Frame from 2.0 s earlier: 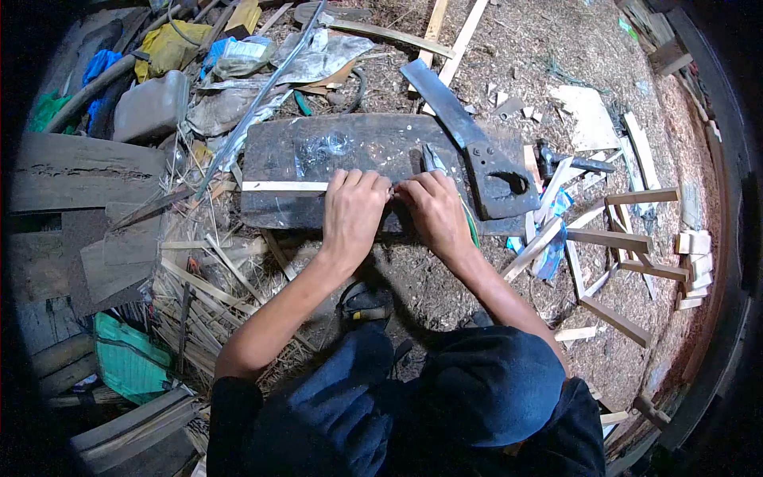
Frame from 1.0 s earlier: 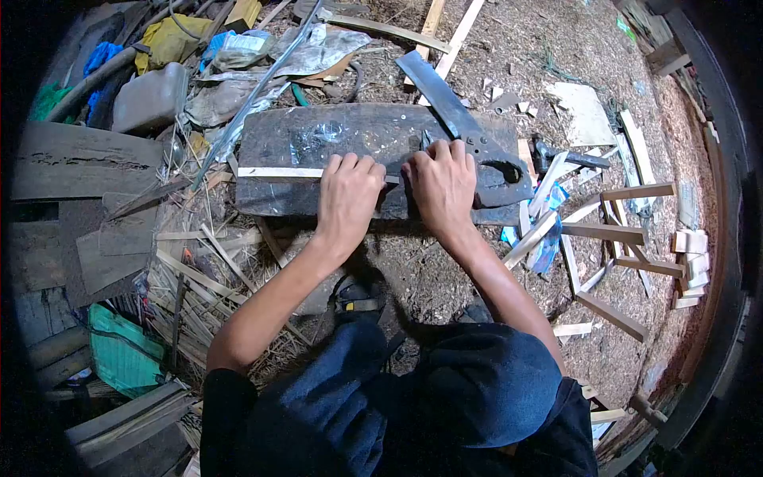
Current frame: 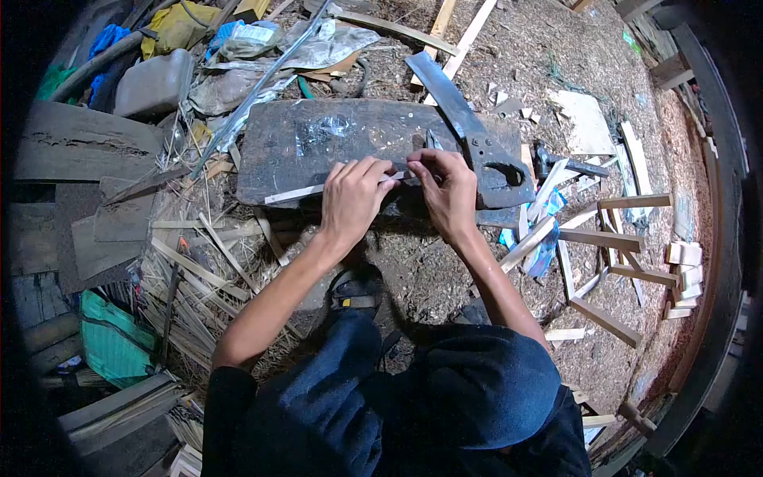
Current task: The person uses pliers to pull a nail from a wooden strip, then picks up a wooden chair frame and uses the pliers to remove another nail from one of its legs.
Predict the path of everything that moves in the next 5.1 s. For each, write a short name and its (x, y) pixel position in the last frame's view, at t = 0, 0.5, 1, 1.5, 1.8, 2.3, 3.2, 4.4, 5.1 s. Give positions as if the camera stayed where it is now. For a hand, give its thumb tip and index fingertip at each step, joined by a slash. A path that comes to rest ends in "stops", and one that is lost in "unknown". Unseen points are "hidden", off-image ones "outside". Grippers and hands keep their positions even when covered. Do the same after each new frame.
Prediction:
green-handled pliers: (434, 145) (434, 145) (434, 145) (434, 145) (434, 145) (431, 176) (395, 196) (398, 190) (419, 167)
left hand: (392, 185)/(385, 170) (394, 182)/(390, 168) (391, 186)/(389, 165) (393, 177)/(390, 166) (395, 174)/(391, 168) (401, 178)/(396, 174) (397, 182)/(372, 157) (395, 176)/(372, 161) (393, 187)/(386, 158)
right hand: (415, 165)/(417, 154) (414, 170)/(413, 161) (411, 174)/(405, 165) (408, 178)/(417, 148) (417, 178)/(428, 149) (438, 201)/(457, 157) (421, 218)/(423, 184) (416, 209)/(427, 183) (416, 179)/(441, 157)

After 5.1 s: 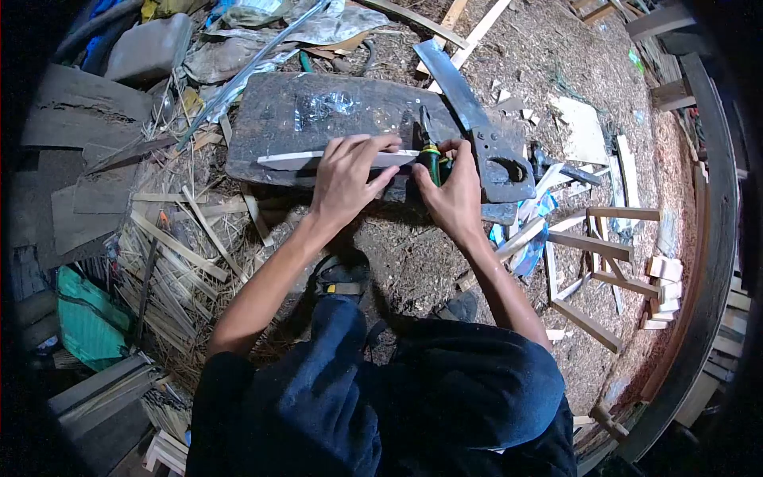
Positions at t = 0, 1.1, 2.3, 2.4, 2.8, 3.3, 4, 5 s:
thin pale wooden strip: (320, 159) (324, 169) (323, 203) (323, 203) (324, 204) (322, 169) stops
green-handled pliers: (432, 153) (452, 179) (443, 197) (440, 198) (455, 187) (461, 166) (456, 143) (463, 159)
left hand: (395, 172)/(393, 141) (391, 177)/(393, 159) (396, 199)/(387, 187) (397, 199)/(388, 187) (398, 198)/(389, 186) (386, 192)/(384, 178) (380, 190)/(379, 176) (382, 186)/(378, 178)
right hand: (419, 166)/(447, 147) (440, 205)/(462, 167) (438, 219)/(448, 186) (435, 221)/(443, 186) (453, 208)/(462, 176) (457, 196)/(463, 169) (444, 159)/(444, 152) (428, 189)/(424, 168)

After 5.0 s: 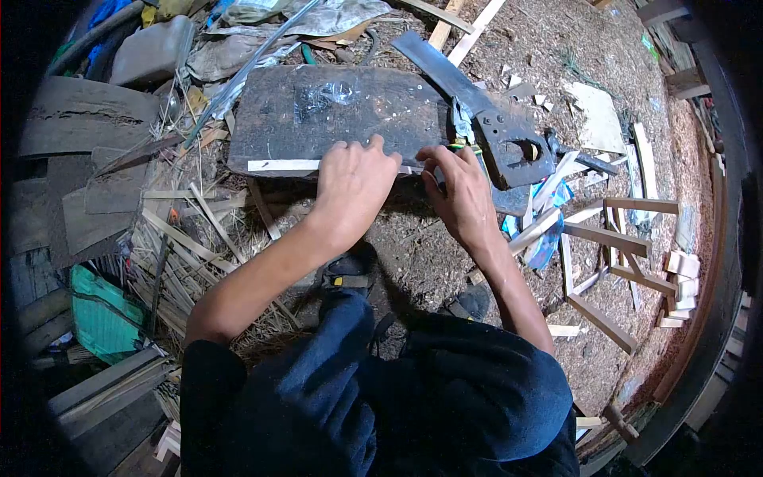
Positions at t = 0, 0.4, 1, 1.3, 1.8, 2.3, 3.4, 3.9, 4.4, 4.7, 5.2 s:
thin pale wooden strip: (317, 165) (317, 163) (316, 159) (316, 156) (319, 162) (318, 163) (325, 172) (325, 155) (327, 146) stops
left hand: (382, 176)/(378, 168) (382, 178)/(377, 173) (383, 176)/(378, 168) (385, 174)/(378, 168) (381, 177)/(379, 170) (381, 176)/(379, 171) (412, 172)/(408, 167) (402, 166)/(407, 157) (411, 158)/(406, 142) stops
right hand: (430, 178)/(425, 156) (425, 174)/(429, 154) (423, 171)/(423, 163) (425, 174)/(423, 163) (430, 172)/(427, 164) (428, 173)/(428, 167) (427, 195)/(427, 173) (429, 174)/(429, 158) (430, 151)/(432, 140) stops

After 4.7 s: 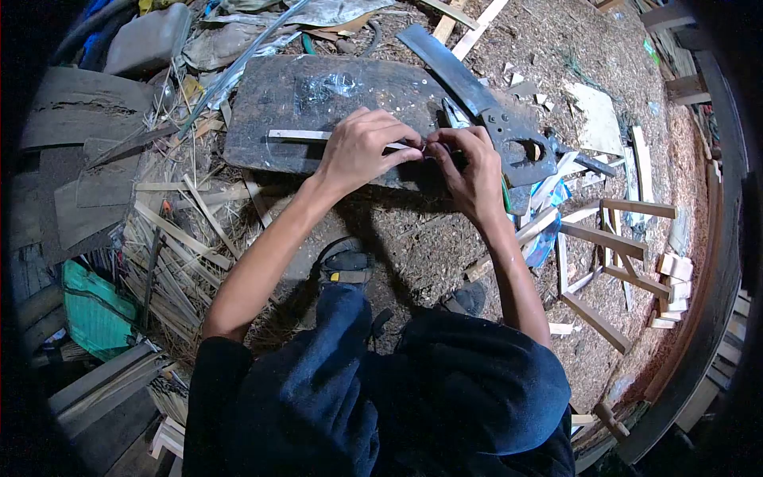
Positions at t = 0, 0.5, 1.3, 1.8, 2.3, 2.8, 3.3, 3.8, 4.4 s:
green-handled pliers: (461, 125) (461, 125) (461, 125) (461, 125) (461, 125) (461, 125) (461, 125) (464, 144) (468, 152)
right hand: (434, 148)/(436, 136) (433, 150)/(434, 135) (445, 147)/(438, 133) (442, 150)/(435, 133) (444, 149)/(436, 131) (439, 148)/(434, 133) (434, 154)/(431, 136) (464, 164)/(470, 139) (463, 193)/(492, 154)

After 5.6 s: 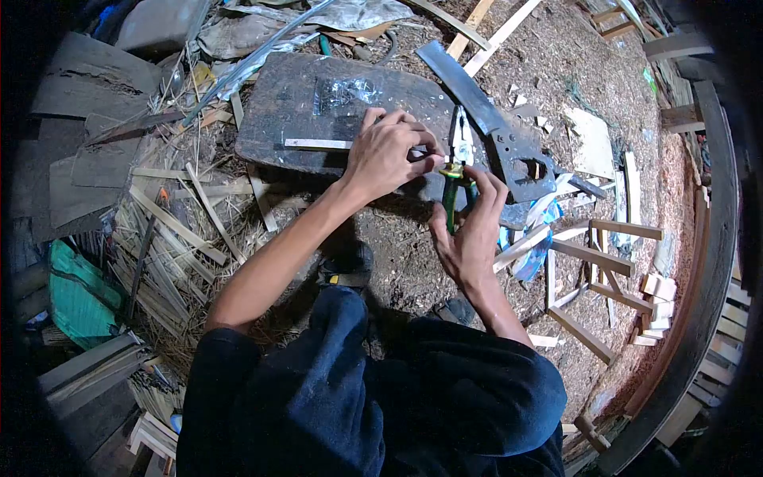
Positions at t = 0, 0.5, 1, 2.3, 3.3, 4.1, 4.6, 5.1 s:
thin pale wooden strip: (348, 145) (347, 145) (346, 145) (346, 145) (346, 143) (360, 149) (377, 153) (385, 153)
green-handled pliers: (457, 171) (453, 167) (474, 158) (464, 163) (456, 162) (480, 167) (490, 187) (483, 184)
left hand: (434, 163)/(429, 151) (433, 160)/(425, 149) (435, 160)/(426, 147) (433, 167)/(418, 153) (420, 161)/(418, 149) (425, 165)/(432, 150) (443, 176)/(429, 167) (435, 170)/(432, 169)
right hand: (442, 207)/(471, 168) (441, 205)/(467, 167) (459, 196)/(490, 158) (462, 208)/(474, 160) (451, 200)/(467, 163) (474, 204)/(491, 167) (486, 225)/(504, 186) (477, 219)/(495, 176)

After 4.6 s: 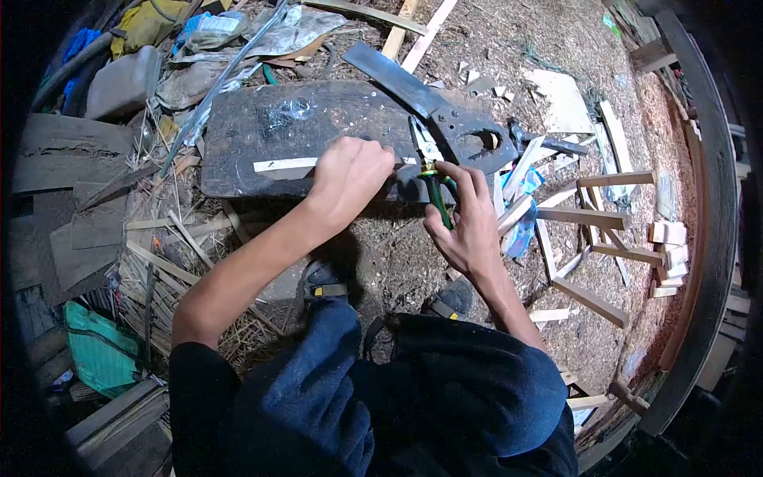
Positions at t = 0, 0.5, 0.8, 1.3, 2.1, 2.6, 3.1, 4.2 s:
thin pale wooden strip: (316, 165) (324, 162) (327, 161) (326, 159) (328, 160) (330, 165) (324, 160) (320, 148)
green-handled pliers: (432, 169) (421, 168) (424, 163) (419, 172) (427, 159) (426, 149) (449, 163) (423, 159)
right hand: (435, 209)/(445, 165) (423, 205)/(429, 157) (425, 208)/(425, 157) (423, 209)/(422, 163) (423, 206)/(426, 160) (431, 186)/(437, 149) (437, 188)/(452, 165) (411, 179)/(432, 152)

